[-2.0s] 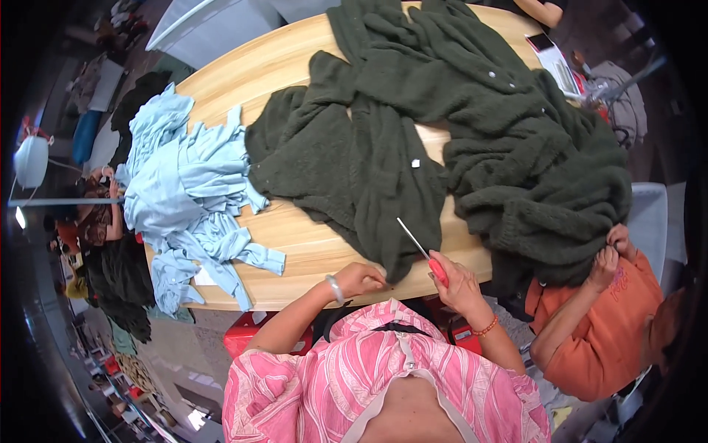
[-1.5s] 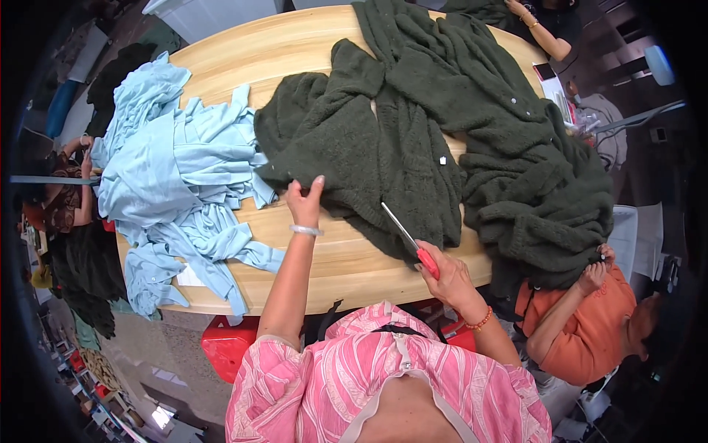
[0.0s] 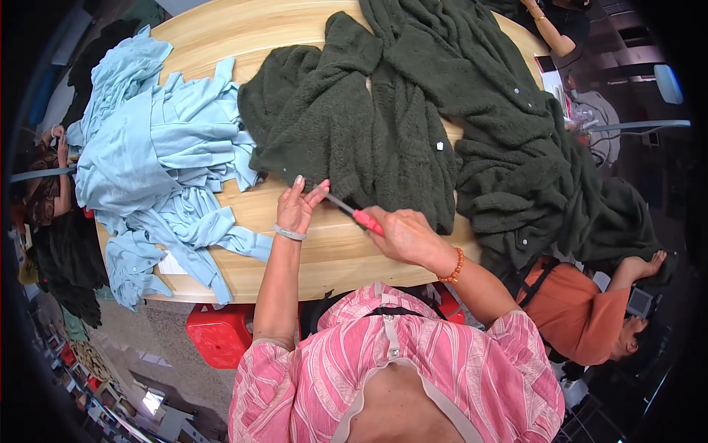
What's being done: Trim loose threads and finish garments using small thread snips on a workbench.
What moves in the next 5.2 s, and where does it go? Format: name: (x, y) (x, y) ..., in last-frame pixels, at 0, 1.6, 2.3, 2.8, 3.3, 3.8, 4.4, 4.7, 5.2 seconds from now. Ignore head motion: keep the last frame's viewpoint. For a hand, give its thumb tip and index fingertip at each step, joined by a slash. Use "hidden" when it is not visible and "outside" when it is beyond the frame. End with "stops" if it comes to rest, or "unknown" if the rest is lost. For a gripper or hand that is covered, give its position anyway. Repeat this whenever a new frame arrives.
red-handled metal trimming tool: (357, 215) (465, 211) (448, 200) (546, 186) (450, 213) (476, 238) (442, 265) (401, 271) (358, 207)
dark green buttoned cardigan: (348, 138) (359, 141) (374, 141) (303, 150) (344, 177) (378, 196) (382, 200) (379, 192) (379, 192)
left hand: (299, 177)/(303, 181) (235, 95)/(233, 93) (395, 223)/(385, 202) (207, 189)/(201, 180) (336, 303)/(367, 239) (535, 31)/(562, 73) (360, 258)/(362, 234) (355, 226)/(360, 209) (348, 203)/(349, 178)
right hand: (371, 233)/(372, 218) (454, 227)/(463, 210) (443, 224)/(454, 202) (532, 198)/(541, 189) (444, 234)/(451, 212) (469, 255)/(476, 231) (441, 283)/(448, 262) (406, 290)/(410, 269) (364, 224)/(374, 218)

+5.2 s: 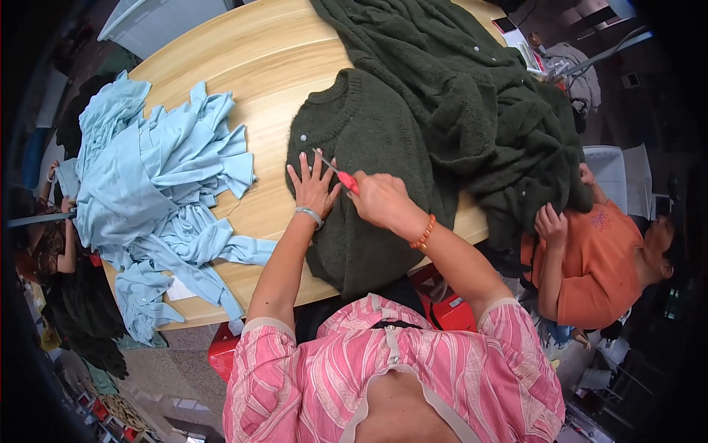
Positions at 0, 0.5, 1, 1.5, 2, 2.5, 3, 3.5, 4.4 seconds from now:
red-handled metal trimming tool: (342, 176) (363, 212) (364, 235) (355, 217) (366, 200) (425, 193) (656, 190) (575, 57) (508, 22)
dark green buttoned cardigan: (368, 172) (368, 172) (368, 172) (368, 172) (368, 172) (369, 177) (545, 115) (573, 132) (573, 132)
dark green buttoned cardigan: (426, 61) (426, 61) (426, 61) (426, 61) (426, 61) (426, 61) (426, 61) (463, 38) (423, 16)
left hand: (338, 185)/(333, 159) (332, 184)/(327, 154) (322, 218)/(317, 192) (313, 188)/(311, 166) (320, 185)/(321, 158) (388, 211)/(381, 198) (607, 151)/(600, 127) (488, 74)/(481, 45) (383, 74)/(379, 47)
right hand: (351, 191)/(361, 185) (373, 234)/(380, 222) (377, 255)/(385, 244) (368, 232)/(377, 221) (382, 223)/(385, 210) (430, 210)/(421, 186) (646, 182)/(653, 167) (576, 70)/(577, 61) (515, 29)/(511, 32)

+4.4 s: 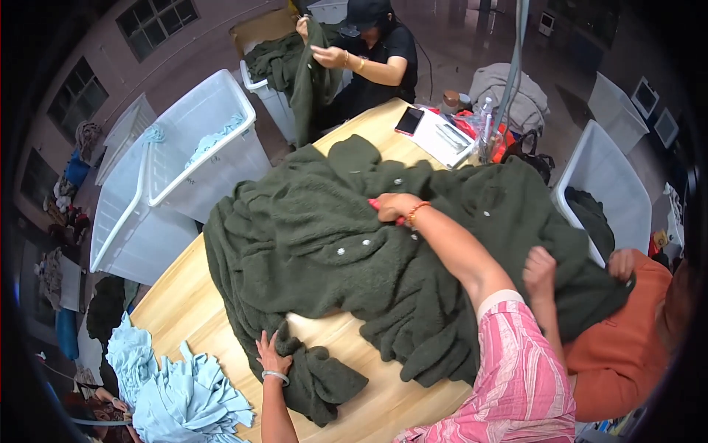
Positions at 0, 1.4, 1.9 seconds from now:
red-handled metal trimming tool: (377, 205) outside (330, 440)
dark green buttoned cardigan: (304, 249) (262, 409) (274, 433)
left hand: (289, 357)/(276, 330) outside outside
right hand: (389, 211)/(390, 213) outside outside/(321, 436)

